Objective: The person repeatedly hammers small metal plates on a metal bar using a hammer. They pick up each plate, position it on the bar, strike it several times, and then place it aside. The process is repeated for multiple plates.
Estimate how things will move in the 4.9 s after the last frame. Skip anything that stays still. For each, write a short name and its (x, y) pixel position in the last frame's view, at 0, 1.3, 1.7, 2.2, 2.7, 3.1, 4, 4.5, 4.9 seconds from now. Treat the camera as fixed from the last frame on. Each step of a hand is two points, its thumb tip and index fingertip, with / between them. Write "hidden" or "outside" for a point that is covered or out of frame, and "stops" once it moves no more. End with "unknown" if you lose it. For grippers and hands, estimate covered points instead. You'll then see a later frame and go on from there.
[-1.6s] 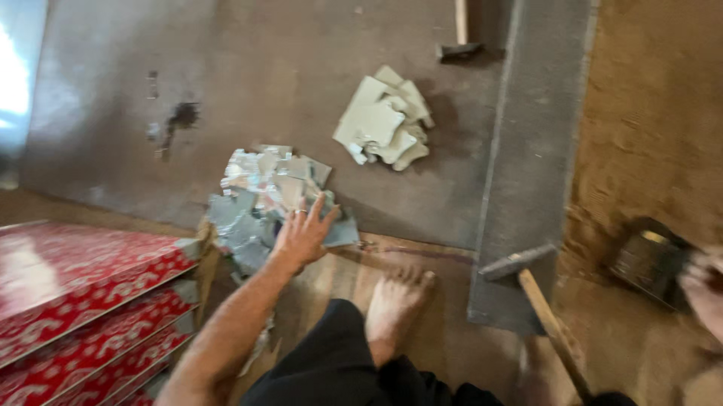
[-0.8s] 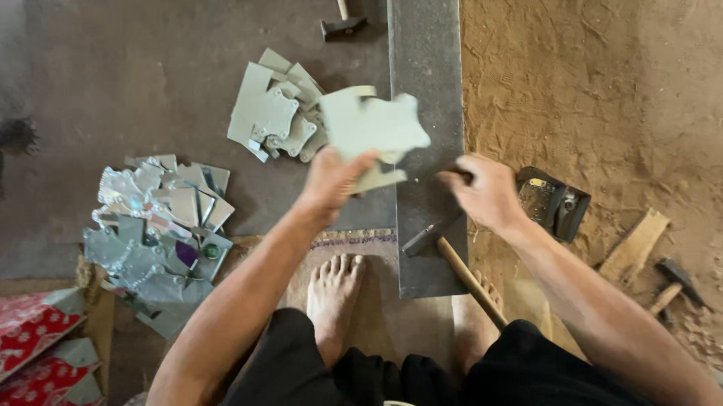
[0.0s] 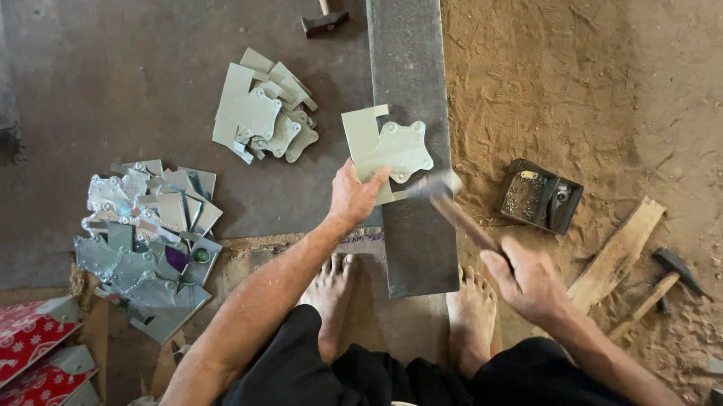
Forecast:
wooden-handled hammer: (461, 220) (452, 204) (538, 252) (457, 268) (457, 268) (457, 268) (447, 255) (468, 204) (459, 206)
notched pale metal plate: (384, 149) (383, 149) (386, 149) (366, 155) (359, 148) (358, 145) (383, 149) (387, 146) (390, 146)
left hand: (388, 169)/(375, 160) (389, 169)/(374, 161) (388, 170)/(374, 161) (356, 174)/(336, 125) (363, 176)/(334, 136) (368, 175)/(327, 126) (394, 179)/(356, 120) (396, 180)/(362, 117) (396, 180)/(366, 117)
right hand: (486, 259)/(497, 265) (478, 239)/(489, 242) (468, 231)/(483, 229) (491, 254)/(480, 246) (456, 192)/(455, 197) (430, 171)/(425, 170) (462, 277)/(485, 275) (479, 235)/(492, 237) (475, 235)/(489, 236)

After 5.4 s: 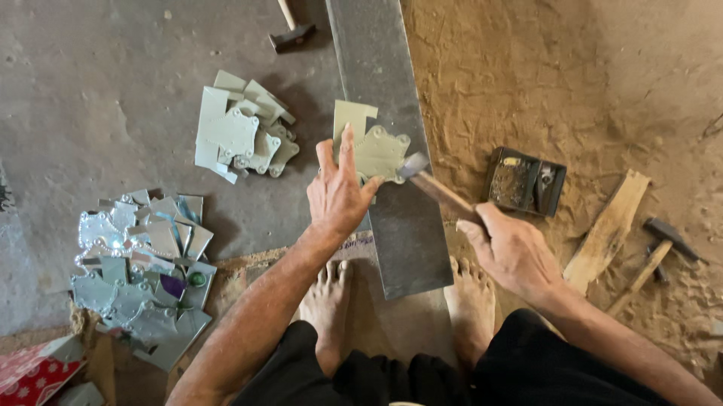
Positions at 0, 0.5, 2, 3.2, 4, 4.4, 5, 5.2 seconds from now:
wooden-handled hammer: (445, 195) (446, 204) (439, 273) (434, 262) (443, 199) (446, 198) (469, 184) (514, 227)
notched pale metal plate: (369, 149) (370, 149) (314, 136) (376, 159) stops
left hand: (379, 182)/(345, 123) (379, 184)/(346, 127) (284, 156)/(289, 149) (375, 170)/(361, 162) (379, 168)/(363, 161) stops
right hand: (465, 226)/(476, 223) (465, 233)/(465, 240) (460, 205)/(453, 206) (458, 284)/(479, 275) (467, 231)/(477, 222) (467, 229)/(478, 219) (485, 222)/(489, 222) (476, 228)/(472, 206)

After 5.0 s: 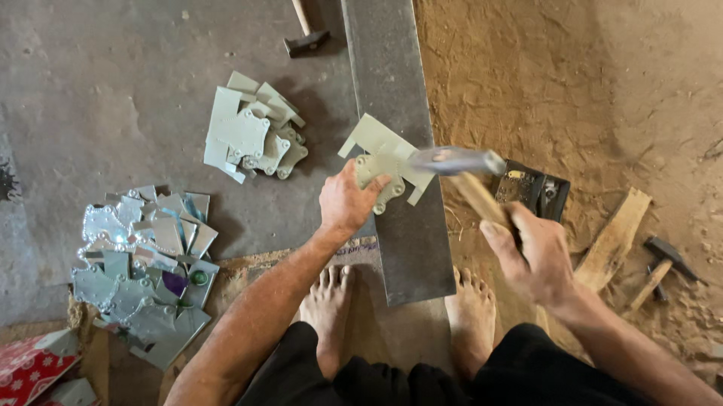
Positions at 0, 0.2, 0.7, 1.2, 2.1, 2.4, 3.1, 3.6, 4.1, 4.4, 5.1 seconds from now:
wooden-handled hammer: (477, 194) (520, 238) (446, 277) (446, 277) (446, 277) (439, 269) (448, 211) (452, 208) (444, 205) (458, 213) (443, 263)
notched pale metal plate: (386, 160) (387, 162) (385, 164) (374, 140) (388, 150) (388, 148) (390, 145) (390, 146) (390, 146) (392, 148) (311, 133)
left hand: (388, 177)/(366, 168) (388, 178)/(367, 171) (363, 175)/(357, 187) (367, 163)/(366, 180) (386, 179)/(379, 182) (386, 179)/(377, 178) (389, 180)/(374, 181) (388, 180)/(374, 183) (389, 181)/(374, 186) (389, 182)/(372, 188) (312, 167)/(319, 181)
right hand: (490, 232)/(494, 233) (481, 239)/(477, 216) (480, 266)/(472, 259) (453, 226)/(453, 229) (447, 251)/(463, 252) (457, 292)/(482, 285) (468, 242)/(486, 240) (466, 239)/(484, 240) (467, 241)/(485, 246) (475, 244)/(474, 257) (457, 283)/(466, 290)

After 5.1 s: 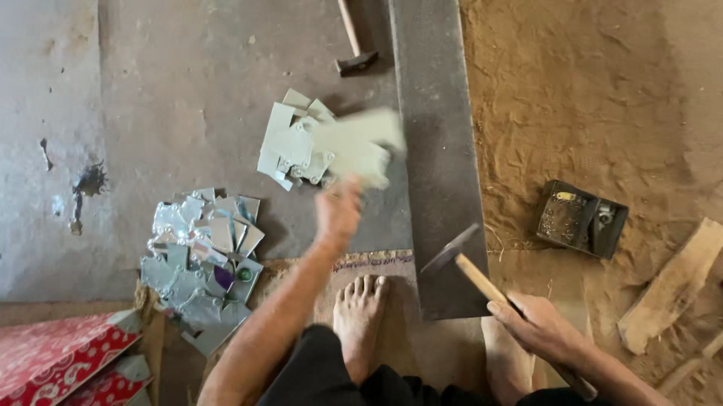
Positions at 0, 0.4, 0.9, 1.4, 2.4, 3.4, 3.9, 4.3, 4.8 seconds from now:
notched pale metal plate: (356, 147) (293, 140) stops
notched pale metal plate: (212, 320) (212, 320) (212, 320) (212, 320) (212, 320) (171, 307) (232, 289) (245, 298) (278, 173)
left hand: (355, 179)/(360, 192) (313, 171)/(314, 178) (305, 227)/(304, 223) (252, 244)/(236, 234) (240, 342)/(225, 289) (218, 314)/(206, 301) (248, 312)/(206, 290) (252, 315)/(200, 294) (290, 206)/(293, 209)
right hand: (494, 305)/(504, 314) (560, 243)/(559, 239) (554, 214)/(548, 206) (393, 279)/(402, 278) (348, 294)/(358, 290) (349, 291)/(356, 286) (481, 203)/(480, 198) (433, 206)/(437, 203) (490, 317)/(513, 302)

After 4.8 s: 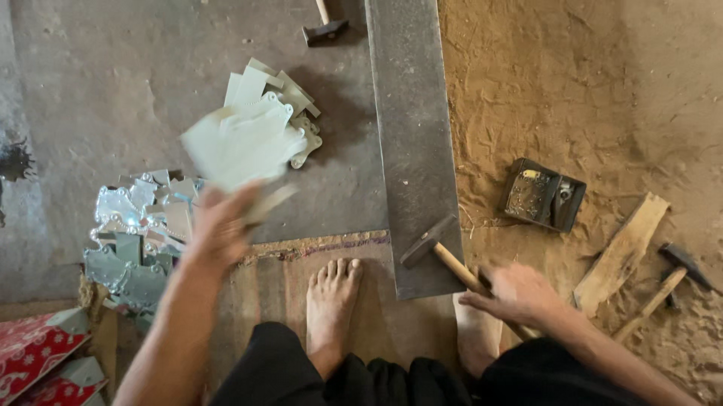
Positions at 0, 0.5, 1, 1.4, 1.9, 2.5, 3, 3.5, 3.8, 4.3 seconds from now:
wooden-handled hammer: (458, 268) (471, 255) (467, 217) (450, 202) (456, 200) (474, 200) (455, 206) (465, 278) stops
notched pale metal plate: (243, 149) (385, 158) (388, 158) (390, 156) (388, 157) (389, 153) (390, 156) (367, 155) (377, 159) (363, 157)
left hand: (257, 187)/(260, 190) (386, 172)/(384, 167) (390, 175)/(380, 170) (391, 174)/(381, 167) (390, 173)/(381, 165) (390, 174)/(376, 167) (389, 174)/(377, 164) (361, 172)/(329, 126) (382, 181)/(344, 138) (374, 184)/(328, 138)
right hand: (462, 292)/(483, 277) (490, 282)/(505, 284) (490, 253)/(507, 259) (473, 233)/(494, 234) (474, 233)/(496, 232) (484, 238)/(496, 248) (467, 231)/(485, 230) (483, 264)/(477, 265) (492, 224)/(480, 222) (446, 191)/(440, 192)

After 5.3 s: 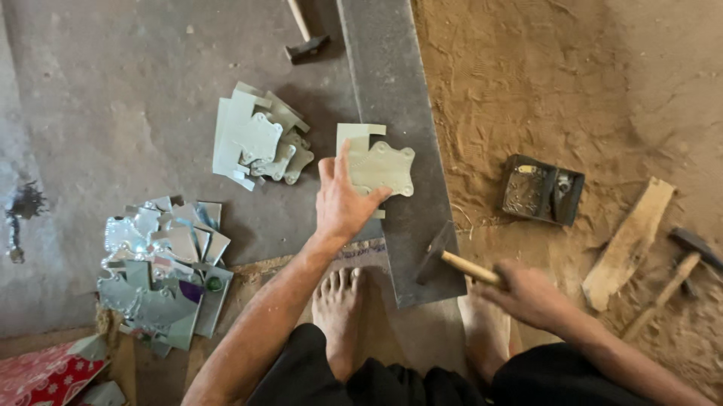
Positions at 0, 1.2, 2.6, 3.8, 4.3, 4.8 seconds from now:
wooden-handled hammer: (465, 267) (447, 207) (453, 284) (453, 284) (445, 280) (463, 210)
notched pale metal plate: (375, 166) (379, 160) (356, 175) (365, 151) (388, 166) (388, 166)
left hand: (387, 193)/(341, 138) (388, 192)/(352, 137) (348, 188)/(342, 180) (360, 163)/(360, 164) (387, 181)/(375, 174) (388, 181)/(373, 173)
right hand: (479, 291)/(497, 282) (466, 235)/(480, 240) (486, 234)/(476, 231) (405, 194)/(411, 186) (463, 301)/(484, 290) (485, 250)/(502, 250)

